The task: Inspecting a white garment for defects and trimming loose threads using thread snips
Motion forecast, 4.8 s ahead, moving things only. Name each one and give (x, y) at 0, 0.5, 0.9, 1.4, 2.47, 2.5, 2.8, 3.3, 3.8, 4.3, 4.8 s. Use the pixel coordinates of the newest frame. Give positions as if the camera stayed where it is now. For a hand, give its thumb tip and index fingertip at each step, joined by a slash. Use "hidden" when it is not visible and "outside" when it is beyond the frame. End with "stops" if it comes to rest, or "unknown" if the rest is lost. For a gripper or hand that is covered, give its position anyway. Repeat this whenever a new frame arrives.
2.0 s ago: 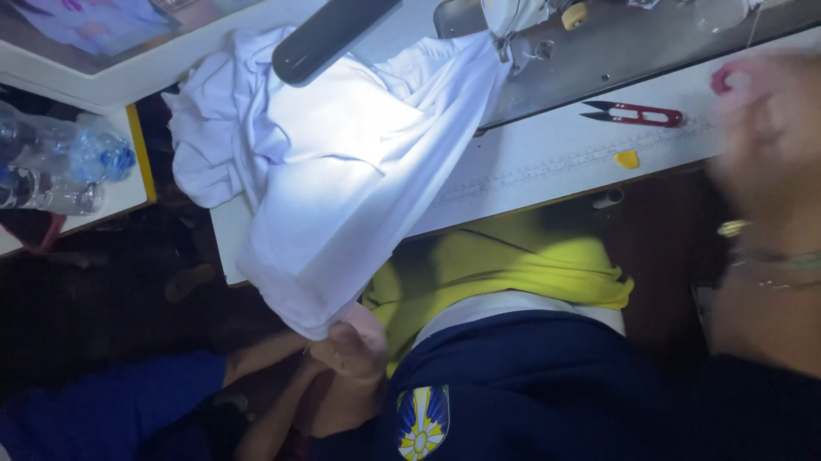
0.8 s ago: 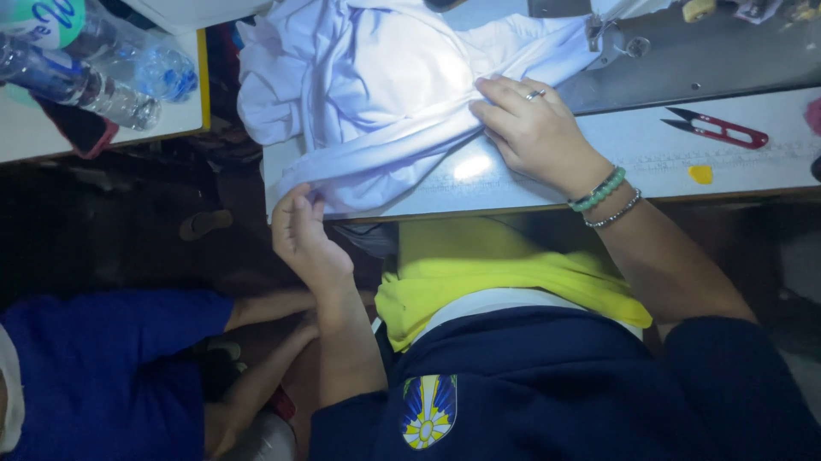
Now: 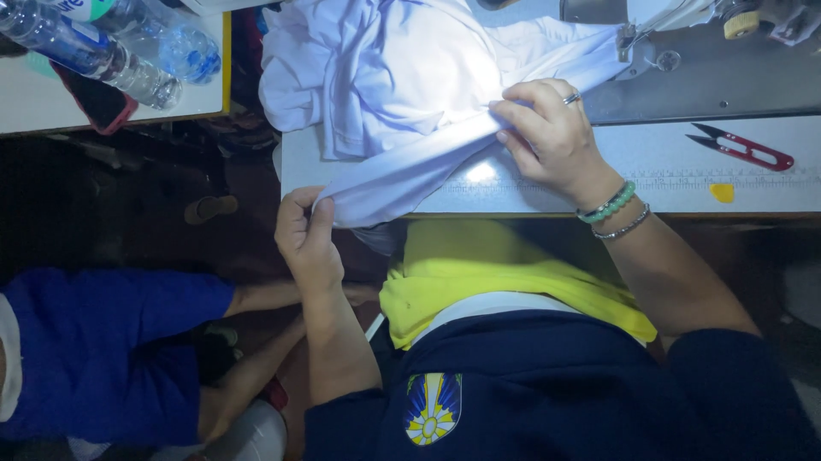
white garment: (404, 102) (406, 103) (403, 108) (422, 121) (453, 117) (454, 113) (454, 100) (466, 115) stops
left hand: (325, 200)/(328, 202) (320, 207)/(324, 218) (328, 216)/(334, 223) (382, 272)/(382, 268) (609, 107)/(613, 55) (608, 98)/(611, 48) (617, 83)/(623, 23) (618, 126)/(644, 81) (613, 190)/(649, 150) (607, 197)/(634, 158) (607, 195)/(639, 161)
right hand: (498, 129)/(495, 108) (497, 128)/(493, 127) (500, 127)/(503, 134) (546, 160)/(546, 164) (629, 222)/(618, 219) (627, 222)/(617, 219) (620, 224)/(609, 220) (622, 225)/(616, 223) (624, 235)/(619, 221) (634, 226)/(626, 219) (631, 220)/(627, 216)

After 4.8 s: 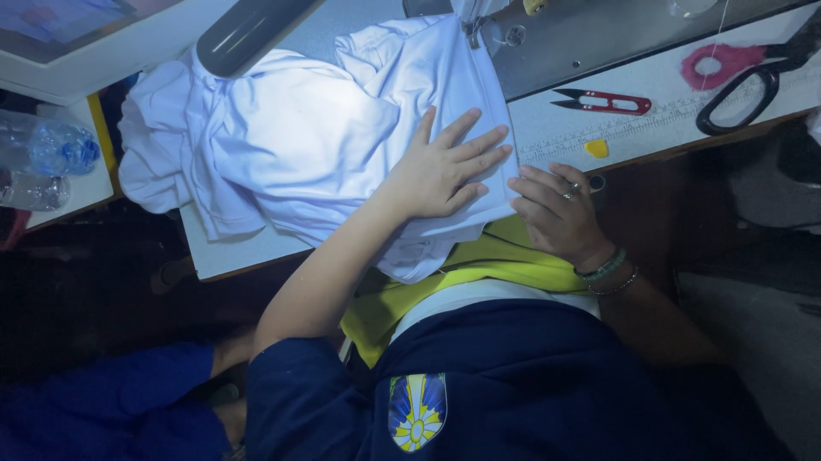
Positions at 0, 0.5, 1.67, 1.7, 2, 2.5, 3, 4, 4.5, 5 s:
white garment: (327, 146) (327, 149) (323, 147) (323, 146) (324, 143) (322, 133) (318, 125) stops
left hand: (488, 186)/(509, 146) (487, 188)/(503, 129) (484, 167)/(500, 107) (483, 166)/(499, 106) (480, 150)/(494, 89) (472, 129)/(468, 74) (470, 109)/(459, 53) (457, 115)/(478, 87) (456, 108)/(474, 85) (455, 104)/(474, 82)
right hand: (516, 204)/(509, 203) (518, 199)/(510, 197) (514, 180)/(508, 176) (514, 178)/(507, 174) (515, 165)/(506, 162) (515, 135)/(504, 150) (508, 121)/(498, 133) (498, 125)/(500, 120) (500, 120)/(503, 119) (501, 117)/(503, 117)

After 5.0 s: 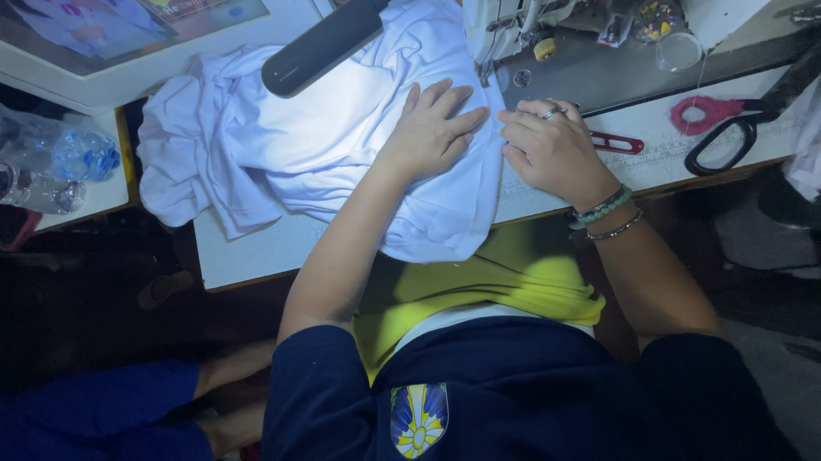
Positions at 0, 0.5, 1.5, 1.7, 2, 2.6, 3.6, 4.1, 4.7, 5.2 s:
white garment: (336, 138) (338, 137) (335, 138) (335, 137) (336, 137) (335, 136) (331, 134) (327, 137) (334, 135) (347, 151)
left hand: (466, 131)/(484, 113) (467, 130)/(483, 111) (466, 126)/(482, 106) (467, 127)/(483, 106) (467, 127)/(483, 106) (468, 126)/(479, 103) (463, 110)/(468, 78) (401, 150)/(404, 127) (409, 230)/(405, 178) (380, 223)/(383, 210)
right hand: (508, 145)/(510, 145) (508, 144)/(509, 142) (510, 141)/(508, 140) (510, 142)/(507, 137) (510, 139)/(507, 136) (515, 131)/(503, 127) (514, 114)/(500, 107) (494, 179)/(484, 153) (500, 260)/(495, 248) (513, 275)/(507, 264)

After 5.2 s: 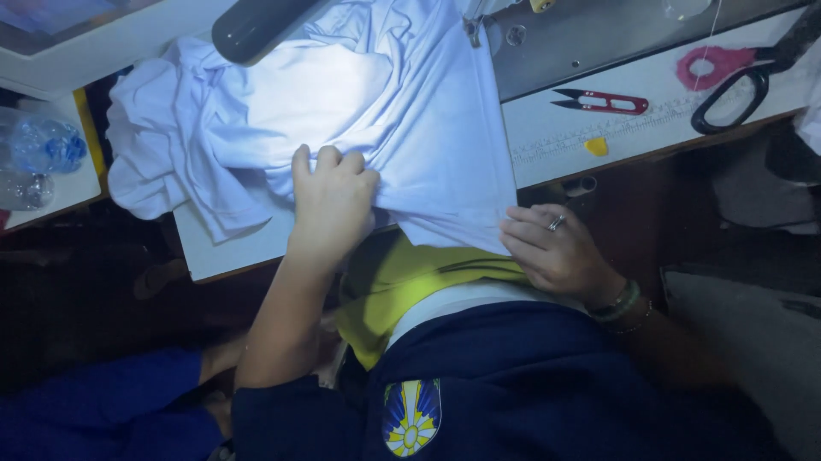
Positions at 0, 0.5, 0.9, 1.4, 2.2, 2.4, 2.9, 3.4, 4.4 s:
white garment: (327, 128) (326, 126) (328, 123) (325, 113) (314, 106) (308, 99) (300, 93) (291, 101) (297, 92)
left hand: (369, 204)/(371, 190) (506, 187)/(509, 138) (504, 184)/(505, 135) (504, 155)/(498, 109) (483, 106)/(464, 49) (479, 95)/(458, 37) (464, 58)/(449, 4) (452, 37)/(440, 6) (443, 85)/(459, 80)
right hand: (510, 251)/(504, 240) (517, 255)/(512, 240) (514, 247)/(511, 234) (519, 219)/(514, 209) (512, 161)/(505, 152) (503, 152)/(501, 142) (495, 123)/(493, 118) (491, 109)/(484, 106) (488, 104)/(483, 106)

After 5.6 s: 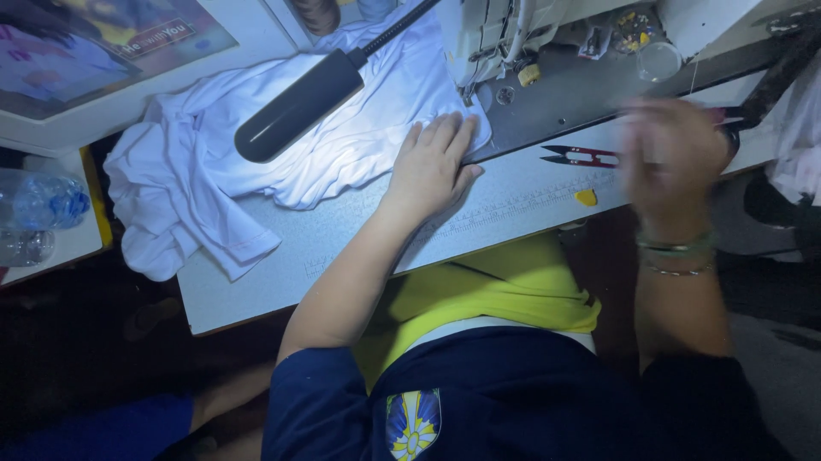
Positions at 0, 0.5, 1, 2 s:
right hand: (635, 113)/(627, 106) (772, 53)/(809, 8) (774, 58)/(801, 19) (780, 55)/(780, 31)

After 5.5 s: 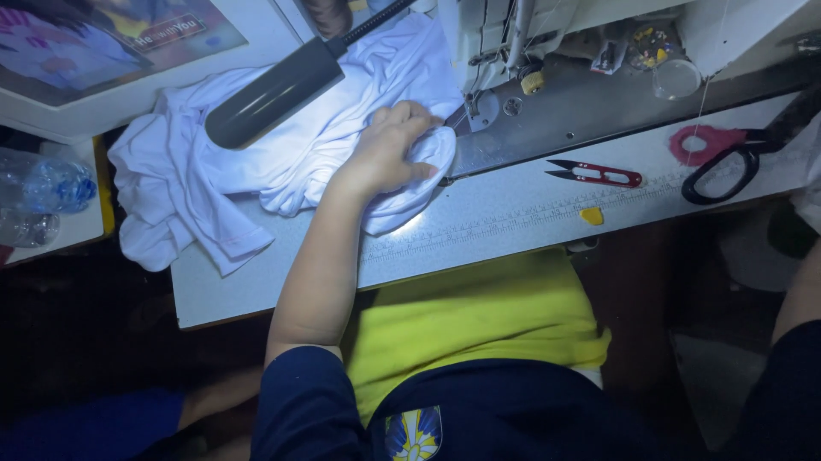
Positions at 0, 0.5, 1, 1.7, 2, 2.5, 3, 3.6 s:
red thread snips: (597, 173) (597, 173) (597, 173) (591, 165) (567, 155) (505, 158) (490, 145) (497, 132)
left hand: (431, 175)/(437, 126) (437, 175)/(448, 133) (441, 160)/(447, 145) (442, 178)/(459, 148) (439, 181)/(461, 151) (427, 185)/(461, 129) (447, 185)/(455, 152) (453, 172)/(470, 154)

